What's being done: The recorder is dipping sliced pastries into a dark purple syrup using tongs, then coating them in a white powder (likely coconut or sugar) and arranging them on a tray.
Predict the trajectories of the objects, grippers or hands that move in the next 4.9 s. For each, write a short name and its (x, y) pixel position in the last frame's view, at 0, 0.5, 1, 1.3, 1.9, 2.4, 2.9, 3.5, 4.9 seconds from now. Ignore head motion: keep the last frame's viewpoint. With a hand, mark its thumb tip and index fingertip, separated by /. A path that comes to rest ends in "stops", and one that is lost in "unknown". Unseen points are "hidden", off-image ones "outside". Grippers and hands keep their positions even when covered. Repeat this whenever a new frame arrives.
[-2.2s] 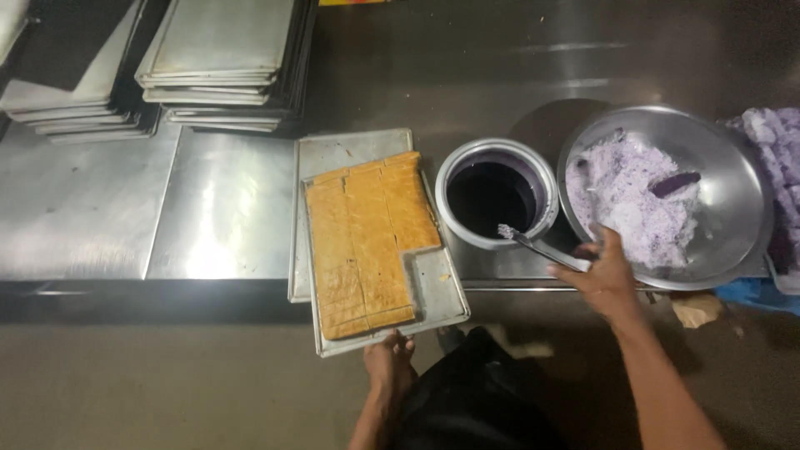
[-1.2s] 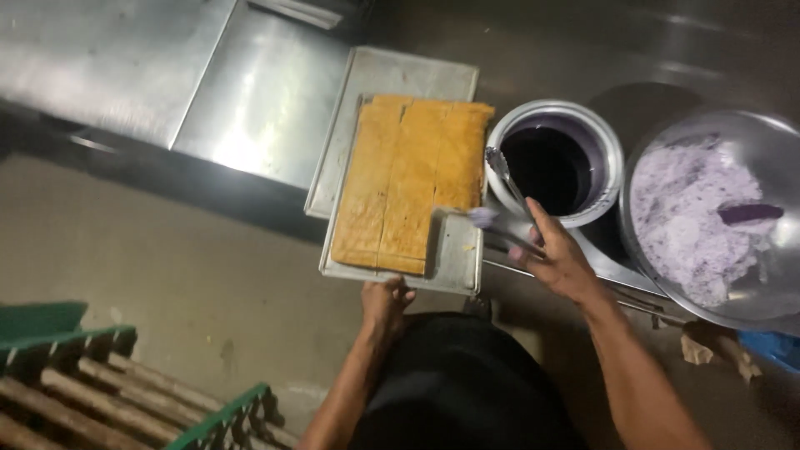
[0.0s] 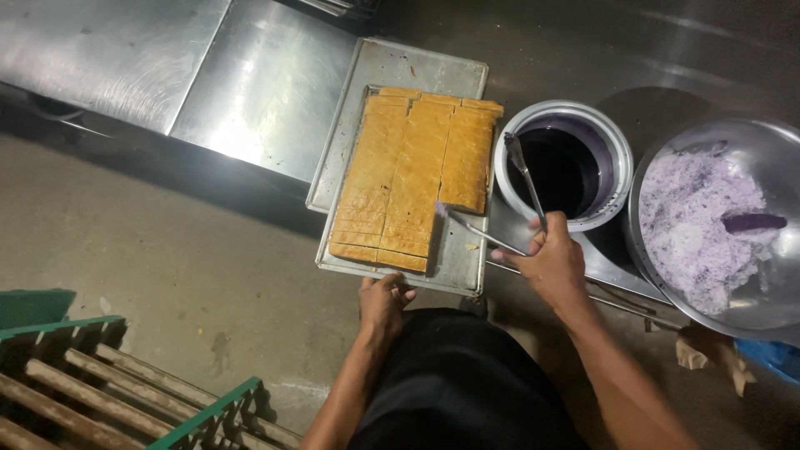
metal tongs: (510, 220) (482, 220) (440, 214) (456, 224) (457, 265) (445, 256) (454, 257) (585, 172) (573, 182)
golden pastry end slice: (402, 260) (402, 260) (402, 260) (402, 260) (402, 260) (403, 253) (407, 248) (549, 152) hidden
left hand: (396, 274)/(389, 272) (396, 270)/(390, 268) (398, 269)/(391, 267) (392, 266)/(388, 266) (362, 258)/(396, 263) stops
right hand: (493, 256)/(535, 227) (462, 256)/(520, 193) (439, 239)/(467, 201) (475, 249)/(486, 226) (470, 286)/(477, 259) (476, 279)/(470, 257) (475, 276)/(483, 259) (597, 189)/(613, 190) (578, 198)/(595, 201)

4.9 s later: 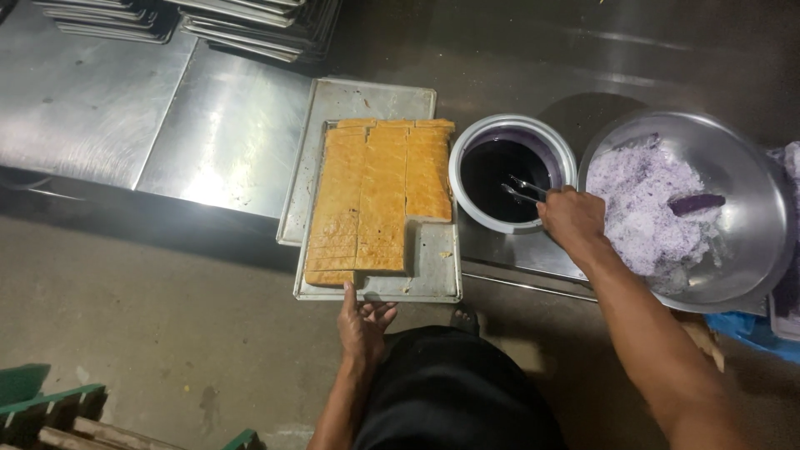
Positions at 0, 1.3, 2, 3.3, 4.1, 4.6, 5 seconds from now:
metal tongs: (531, 193) (555, 174) (540, 192) (691, 193) (419, 262) stops
golden pastry end slice: hidden (527, 141) (513, 164) (681, 153) (684, 193) stops
right hand: (538, 206)/(554, 207) (563, 200)/(577, 192) (550, 216)/(567, 204) (708, 213)/(719, 218) (445, 283)/(448, 256) (438, 276)/(451, 262) (431, 275)/(444, 264)

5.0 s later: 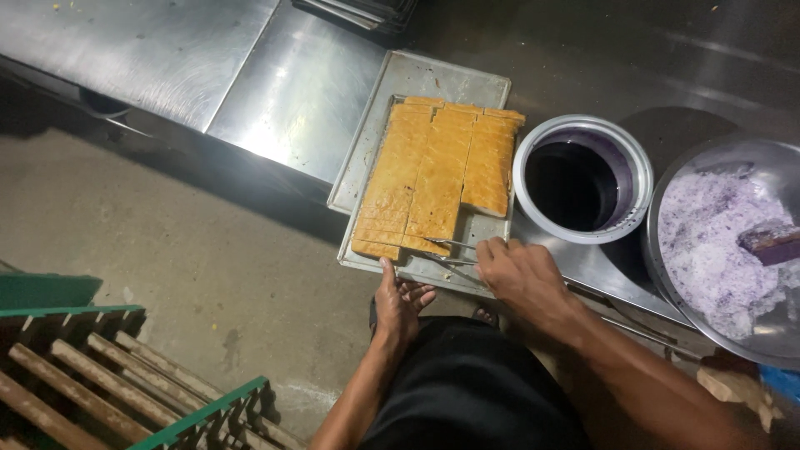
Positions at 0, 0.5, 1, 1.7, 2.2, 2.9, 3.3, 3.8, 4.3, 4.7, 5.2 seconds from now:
metal tongs: (462, 254) (532, 208) (586, 186) (585, 187) (584, 186) (585, 183) (605, 194) (606, 192) (607, 196) stops
golden pastry slice: (426, 246) (484, 184) (558, 167) hidden hidden hidden (579, 156) stops
right hand: (477, 269)/(493, 260) (560, 236)/(571, 222) (594, 203)/(611, 205) (587, 203)/(602, 208) (587, 203)/(604, 212) (590, 202)/(603, 208) (607, 214)/(620, 215) (612, 215)/(624, 215) stops

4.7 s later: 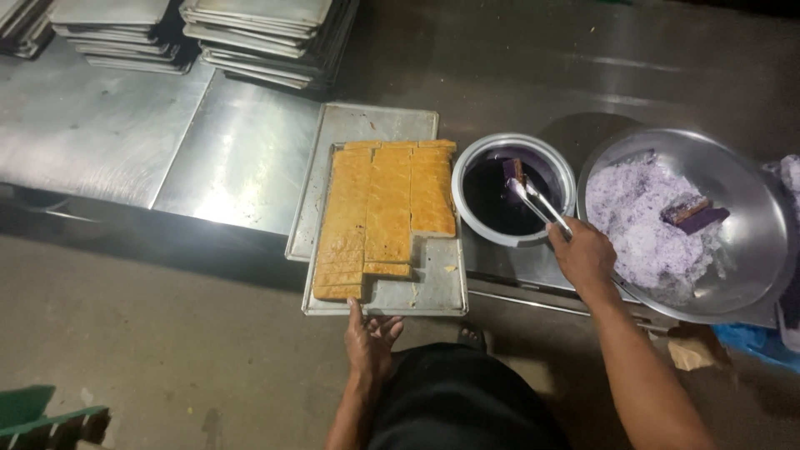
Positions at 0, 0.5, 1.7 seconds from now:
metal tongs: (540, 207) (541, 211) (647, 198)
golden pastry slice: (514, 174) (512, 177) (616, 165)
right hand: (549, 226)/(560, 223) (548, 229)/(559, 226) (644, 220)/(653, 222)

